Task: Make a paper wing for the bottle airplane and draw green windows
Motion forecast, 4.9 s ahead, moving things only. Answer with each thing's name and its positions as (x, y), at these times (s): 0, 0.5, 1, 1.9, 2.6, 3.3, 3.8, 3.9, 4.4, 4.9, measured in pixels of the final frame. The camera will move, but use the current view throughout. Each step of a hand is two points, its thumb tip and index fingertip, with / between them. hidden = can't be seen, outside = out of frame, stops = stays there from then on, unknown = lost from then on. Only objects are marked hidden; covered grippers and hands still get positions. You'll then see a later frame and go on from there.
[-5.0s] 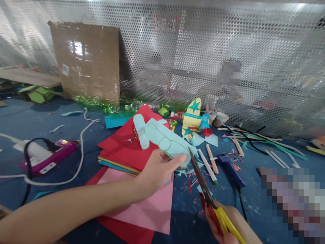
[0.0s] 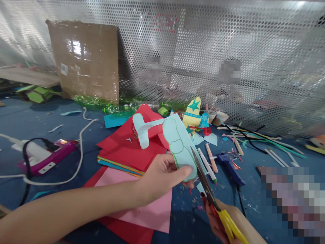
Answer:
light blue paper with green outline: (179, 146) (179, 146) (177, 147) (185, 156) stops
left hand: (198, 173)/(196, 176) (199, 170)/(195, 174) (192, 154)/(188, 168) (192, 167)/(189, 184) (191, 167)/(184, 185) (191, 168)/(185, 185) (191, 168)/(183, 184) (191, 168)/(181, 184) (191, 168)/(181, 183) (192, 168)/(186, 185)

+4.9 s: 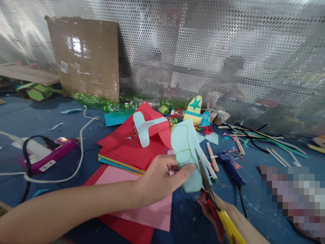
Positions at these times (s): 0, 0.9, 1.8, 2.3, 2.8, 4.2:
right hand: (200, 186)/(200, 213) (195, 184)/(205, 216) (224, 213)/(201, 220) unknown

